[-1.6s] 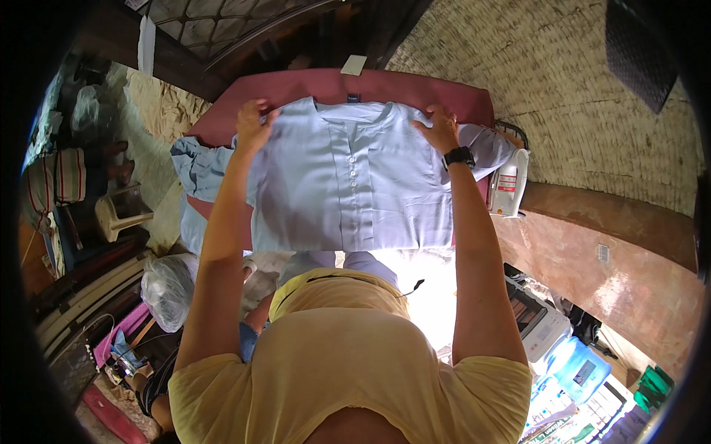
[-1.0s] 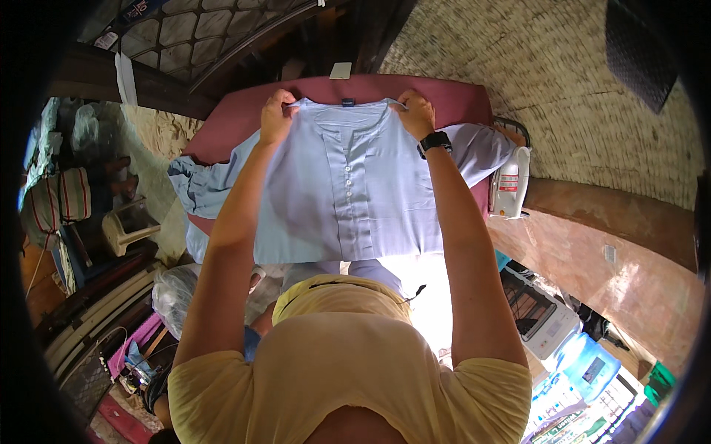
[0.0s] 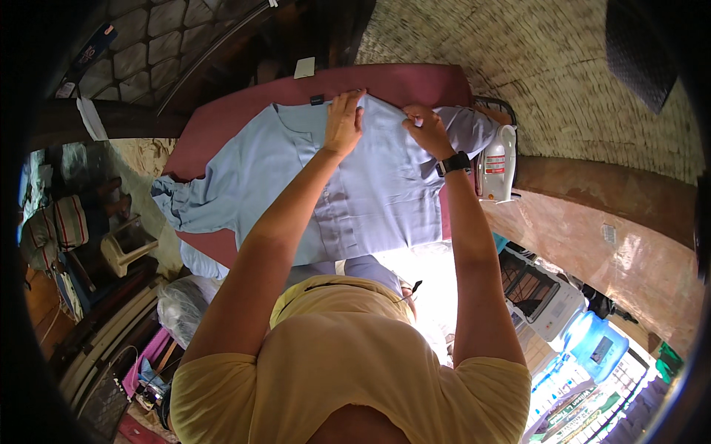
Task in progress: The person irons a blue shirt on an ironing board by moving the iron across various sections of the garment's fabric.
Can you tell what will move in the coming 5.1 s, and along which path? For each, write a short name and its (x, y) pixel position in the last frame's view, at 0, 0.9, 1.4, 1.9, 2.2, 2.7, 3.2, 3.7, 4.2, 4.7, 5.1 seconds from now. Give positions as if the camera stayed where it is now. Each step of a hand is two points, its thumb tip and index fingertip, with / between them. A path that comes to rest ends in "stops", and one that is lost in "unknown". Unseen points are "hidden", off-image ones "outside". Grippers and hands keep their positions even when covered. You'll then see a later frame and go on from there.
white clothes iron: (495, 164) (504, 168) (403, 146) (361, 107) (366, 107) (399, 114) (377, 108) (375, 106) (376, 100) (350, 98) (333, 93)
navy hang tag with white back: (304, 68) (304, 68) (304, 68) (304, 68) (304, 68) (304, 68) (306, 68) (316, 63) (322, 165) stops
left hand: (360, 109)/(365, 89) (388, 132)/(390, 109) (346, 87)/(351, 77) (326, 129)/(323, 125) (333, 128)/(327, 127) (295, 98)/(286, 92) (308, 75)/(291, 73) (315, 85)/(303, 69) (311, 120)/(319, 108) (280, 110)/(271, 107) (279, 108)/(270, 109)
right hand: (401, 122)/(411, 118) (508, 142)/(526, 149) (384, 135)/(417, 119) (342, 94)/(373, 91) (346, 89)/(378, 86) (379, 93)/(412, 88) (358, 94)/(390, 88) (356, 89)/(386, 87) (357, 81)/(387, 74) (343, 105)/(343, 74) (327, 105)/(339, 77)

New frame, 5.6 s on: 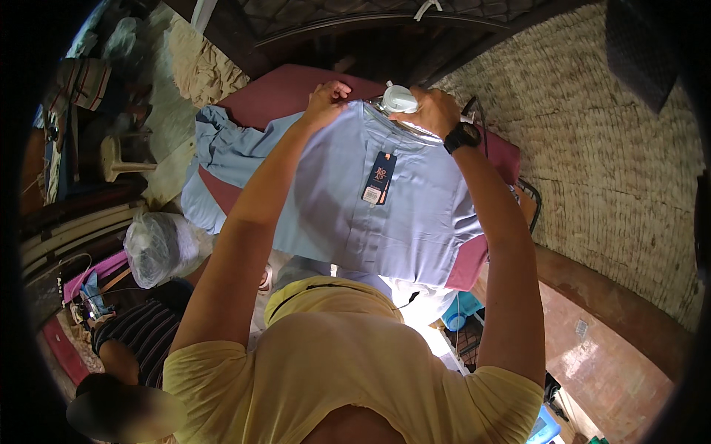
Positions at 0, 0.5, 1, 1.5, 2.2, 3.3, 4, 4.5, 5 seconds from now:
white clothes iron: (407, 112) (405, 109) (444, 151) (440, 143) (423, 189) (385, 149) (369, 134) (334, 115) (407, 168)
navy hang tag with white back: (379, 178) (379, 178) (379, 178) (380, 170) (422, 127) stops
left hand: (345, 105)/(348, 92) (346, 98)/(348, 91) (385, 157)/(379, 137) (391, 171)/(372, 148) (374, 142)/(377, 137) (358, 96)/(355, 93) (297, 119)/(289, 115) (296, 118)/(287, 115) (344, 101)/(337, 97)
right hand: (393, 117)/(411, 95) (392, 114)/(409, 92) (427, 143)/(452, 135) (428, 122)/(455, 126) (410, 179)/(437, 175) (369, 138)/(397, 137) (355, 126)/(379, 115) (316, 104)/(342, 100) (391, 152)/(418, 148)

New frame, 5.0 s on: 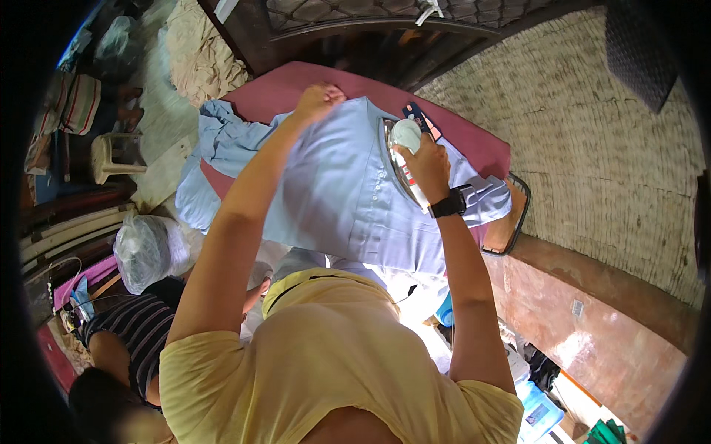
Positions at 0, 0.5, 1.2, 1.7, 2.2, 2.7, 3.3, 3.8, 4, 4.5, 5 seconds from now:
white clothes iron: (409, 161) (399, 150) (410, 187) (409, 210) (412, 210) (411, 207) (414, 211) (405, 218) (404, 218) (391, 235) (375, 225)
left hand: (345, 99)/(338, 96) (363, 102)/(355, 97) (363, 121)/(362, 107) (374, 227)/(380, 211) (371, 230)/(377, 214) (372, 230)/(377, 214) (370, 228)/(376, 214) (362, 227)/(371, 216) (362, 226)/(370, 216) (316, 204)/(322, 191) (271, 184)/(266, 188)
right hand: (394, 147)/(418, 143) (386, 141)/(409, 139) (399, 181)/(422, 180) (399, 210)/(421, 202) (404, 211)/(423, 204) (402, 210)/(420, 195) (404, 213)/(422, 200) (399, 222)/(417, 207) (397, 221)/(414, 206) (384, 239)/(402, 222) (366, 231)/(382, 217)

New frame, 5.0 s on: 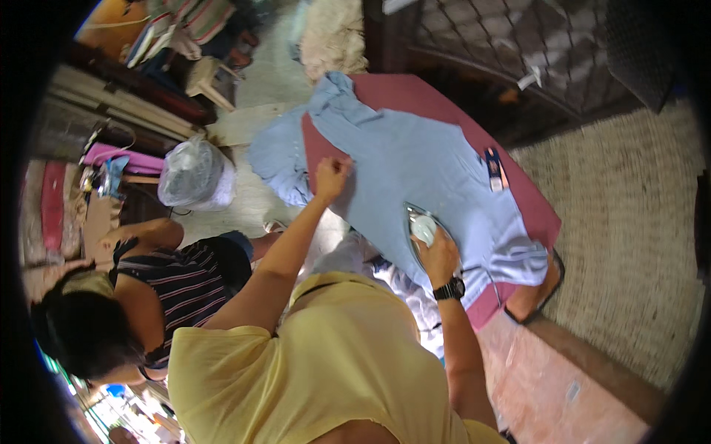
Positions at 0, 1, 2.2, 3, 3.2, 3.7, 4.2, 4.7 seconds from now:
white clothes iron: (425, 236) (387, 205) (420, 166) (440, 178) (459, 244) (491, 225) (470, 237) (490, 307)
left hand: (351, 164)/(344, 166) (362, 149)/(362, 142) (421, 126)/(418, 118) (416, 124)/(414, 113) (441, 168)/(451, 149) (441, 209)/(456, 188) (441, 208)/(456, 187) (469, 210)/(479, 207)
right hand: (415, 238)/(434, 232) (388, 176)/(392, 193) (431, 139)/(432, 153) (449, 154)/(446, 168) (466, 220)/(465, 232) (508, 203)/(505, 222) (479, 215)/(482, 226) (503, 289)/(508, 290)

